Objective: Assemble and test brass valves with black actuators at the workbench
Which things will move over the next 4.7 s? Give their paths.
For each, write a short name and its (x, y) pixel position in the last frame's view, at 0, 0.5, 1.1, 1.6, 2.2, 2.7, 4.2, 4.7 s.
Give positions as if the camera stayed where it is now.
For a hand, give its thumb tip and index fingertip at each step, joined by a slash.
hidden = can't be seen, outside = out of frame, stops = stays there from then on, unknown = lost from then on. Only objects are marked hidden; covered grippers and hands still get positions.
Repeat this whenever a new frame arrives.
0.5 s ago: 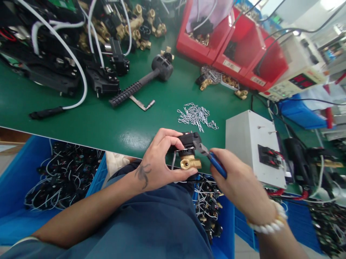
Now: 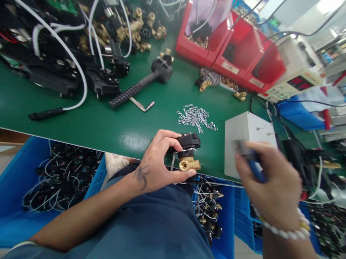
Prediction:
blue-handled cutting pliers: (250, 158) (282, 162) (303, 159) (208, 162) (274, 166) (214, 161) (301, 176) (204, 161)
right hand: (233, 156)/(232, 150) (225, 162)/(214, 155) (244, 154)/(245, 149) (221, 163)/(216, 160) (234, 159)/(230, 154) (227, 162)/(220, 156) (238, 158)/(237, 151) (221, 163)/(214, 160)

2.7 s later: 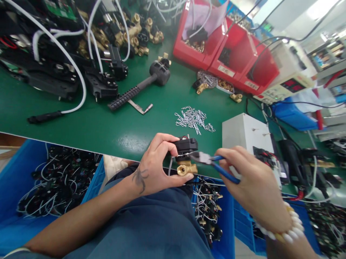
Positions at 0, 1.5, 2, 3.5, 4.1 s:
blue-handled cutting pliers: (212, 162) (295, 176) (202, 162) (207, 163) (202, 162)
right hand: (224, 162)/(218, 157) (235, 158)/(234, 152) (219, 164)/(212, 160) (222, 163)/(214, 158) (217, 162)/(211, 160)

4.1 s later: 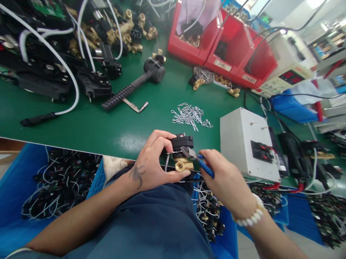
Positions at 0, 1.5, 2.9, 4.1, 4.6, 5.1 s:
black actuator with brass valve: (182, 152) (216, 162) (199, 159) (205, 161) (200, 156) (202, 157)
blue-handled cutting pliers: (199, 160) hidden (220, 159) stops
left hand: (183, 168)/(170, 155) (210, 167)/(213, 170) (199, 141)/(195, 140) (218, 178)/(203, 145) (197, 140)/(200, 142) (194, 139)/(205, 145)
right hand: (214, 159)/(207, 157) (223, 166)/(222, 143) (248, 116)/(248, 116) (252, 118)/(249, 118) (252, 117)/(249, 118) (258, 114)/(251, 121)

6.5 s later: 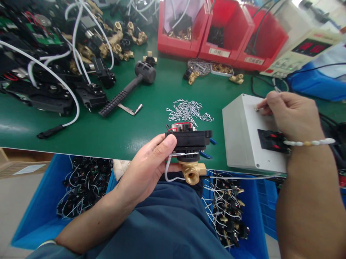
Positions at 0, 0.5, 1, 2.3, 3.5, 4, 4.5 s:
black actuator with brass valve: (188, 150) (189, 151) (189, 151) (187, 148) (152, 150) (170, 147) (182, 150)
left hand: (175, 133)/(187, 132) (180, 135)/(187, 131) (181, 136)/(186, 132) (175, 132)/(184, 128) (165, 136)/(178, 141) (160, 122)/(189, 137) (185, 141)/(181, 128)
right hand: (266, 94)/(257, 107) (265, 98)/(257, 107) (263, 98)/(258, 106) (256, 101)/(256, 103) unknown

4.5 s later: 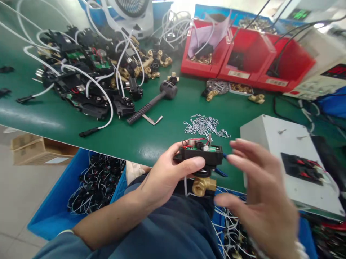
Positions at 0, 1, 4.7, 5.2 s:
left hand: (205, 156)/(199, 143) (203, 149)/(192, 147) (111, 83)/(106, 84) outside

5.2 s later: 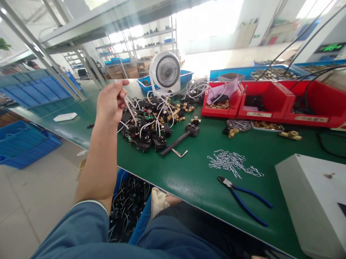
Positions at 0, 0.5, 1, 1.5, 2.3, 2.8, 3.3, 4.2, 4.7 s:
black actuator with white cable, no valve: hidden (202, 152) (207, 176) (208, 174) (205, 173) (204, 172) (194, 170) (222, 199) (248, 218)
left hand: (123, 80)/(129, 83) (184, 107)/(201, 114) (191, 199)/(193, 207) (225, 230)/(218, 215) (252, 244)/(248, 237) (251, 244)/(241, 244) (196, 163)/(191, 160) (213, 197)/(224, 194) (216, 216)/(219, 189)

